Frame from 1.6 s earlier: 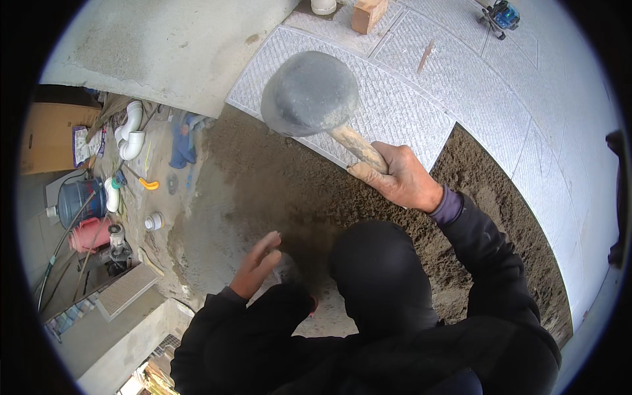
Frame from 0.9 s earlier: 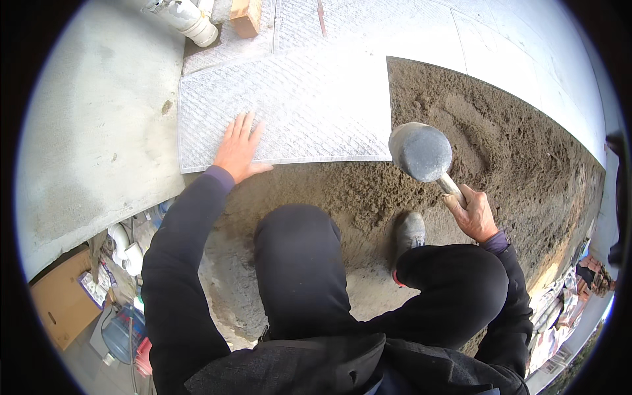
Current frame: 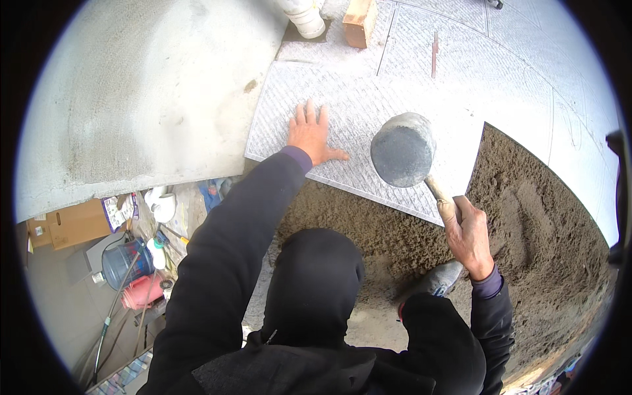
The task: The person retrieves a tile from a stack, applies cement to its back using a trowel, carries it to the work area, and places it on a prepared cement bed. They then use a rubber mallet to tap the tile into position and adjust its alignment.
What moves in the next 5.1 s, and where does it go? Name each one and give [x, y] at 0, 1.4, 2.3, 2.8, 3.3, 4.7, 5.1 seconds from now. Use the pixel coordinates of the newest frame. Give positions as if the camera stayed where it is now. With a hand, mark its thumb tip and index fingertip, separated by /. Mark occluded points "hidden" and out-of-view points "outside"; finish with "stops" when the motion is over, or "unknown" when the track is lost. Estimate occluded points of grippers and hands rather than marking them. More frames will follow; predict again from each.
rubber mallet with wooden handle: [411, 162] [411, 137] [394, 142] [380, 144] [478, 193] [511, 272] [520, 270]
left hand: [344, 155]/[321, 104] [342, 157]/[320, 108] [333, 171]/[321, 124] [332, 168]/[320, 121] [380, 187]/[383, 145] [445, 271]/[462, 241] [486, 266]/[487, 232]
right hand: [442, 207]/[452, 213] [428, 178]/[436, 197] [418, 184]/[429, 199] [400, 185]/[407, 198] [458, 254]/[461, 259] [487, 288]/[483, 296] [493, 286]/[487, 295]

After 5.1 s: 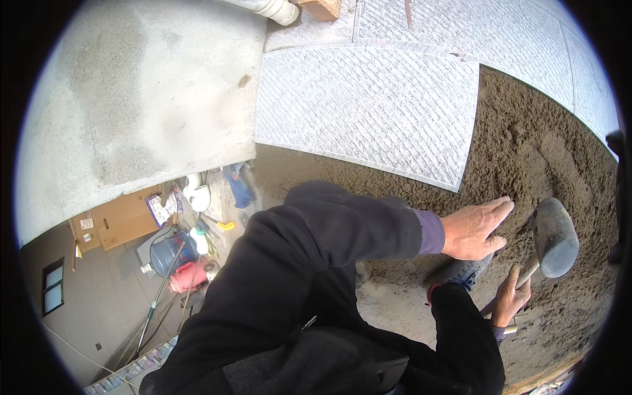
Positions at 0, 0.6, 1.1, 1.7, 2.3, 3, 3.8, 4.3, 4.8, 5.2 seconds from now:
rubber mallet with wooden handle: [551, 247] [578, 227] [570, 225] [585, 192] [580, 156] [583, 176] [513, 270] [487, 269] [489, 268] [521, 255]
left hand: [499, 238]/[503, 195] [358, 142]/[335, 106] [357, 161]/[343, 119] [342, 161]/[331, 121] [340, 162]/[328, 123] [337, 163]/[326, 124] [450, 260]/[460, 210] [456, 249]/[461, 203] [458, 248]/[464, 202] [382, 140]/[375, 103]
right hand: [519, 264]/[512, 275] [583, 202]/[574, 223] [579, 202]/[569, 226] [588, 166]/[580, 188] [574, 127]/[570, 153] [578, 145]/[571, 165] [492, 264]/[501, 254] [468, 277]/[476, 268] [467, 279]/[474, 270] [495, 272]/[495, 272]

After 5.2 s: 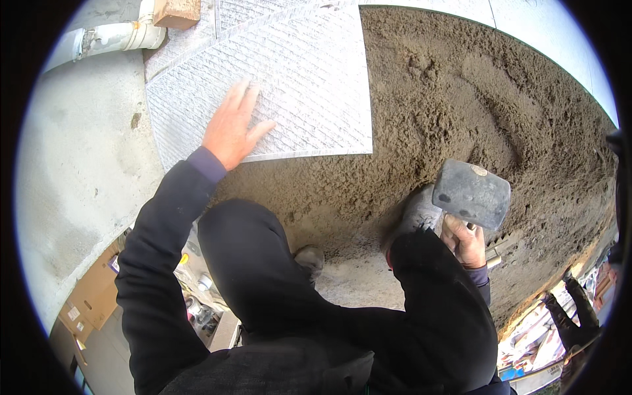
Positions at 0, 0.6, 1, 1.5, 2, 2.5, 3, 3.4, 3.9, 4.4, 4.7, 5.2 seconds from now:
rubber mallet with wooden handle: [471, 199] [405, 75] [406, 63] outside outside outside outside stops
left hand: [273, 127]/[255, 91] [232, 110]/[201, 83] [233, 110]/[201, 84] [246, 99]/[209, 77] [241, 104]/[206, 81] [230, 109]/[200, 83] [231, 109]/[202, 84] [157, 170]/[165, 166] [174, 168]/[180, 161] [173, 158]/[181, 154] [174, 156]/[179, 154] [162, 161]/[166, 159]
right hand: [449, 220]/[450, 220] [402, 88]/[401, 111] [404, 75]/[402, 97] outside [498, 4]/[510, 17] [470, 31]/[473, 45] outside [379, 33]/[387, 28] [374, 16]/[381, 18] [369, 9]/[387, 23] [370, 4]/[388, 21] outside/[389, 15]

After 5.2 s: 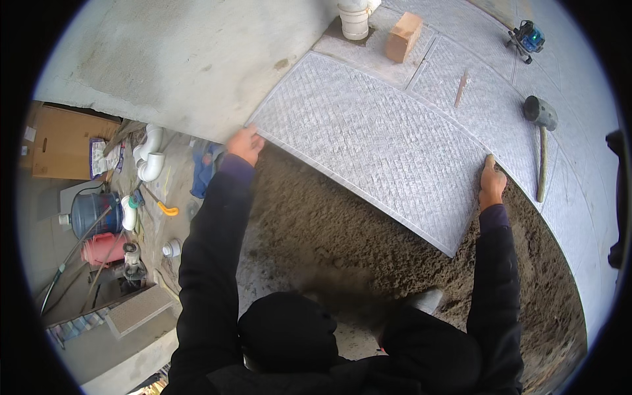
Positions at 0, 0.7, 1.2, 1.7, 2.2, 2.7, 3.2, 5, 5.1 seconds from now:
grey textured rectangular tile: [375, 145] [380, 257] [400, 250] [331, 317] [313, 320] [301, 330] [244, 343] [172, 327] [171, 327]
left hand: [253, 121]/[255, 123] [220, 292]/[230, 301] [285, 344]/[297, 345] [262, 368]/[267, 368] [257, 359]/[263, 360] [247, 352]/[251, 353] outside/[192, 387] [143, 353]/[147, 349] [143, 353]/[147, 350]
right hand: [490, 154]/[488, 171] [532, 180]/[526, 197] [467, 122]/[475, 141] [378, 221]/[391, 228] [342, 249]/[357, 256] [294, 283]/[311, 284] [246, 290]/[258, 290] [154, 316]/[162, 297] [156, 316]/[162, 295]

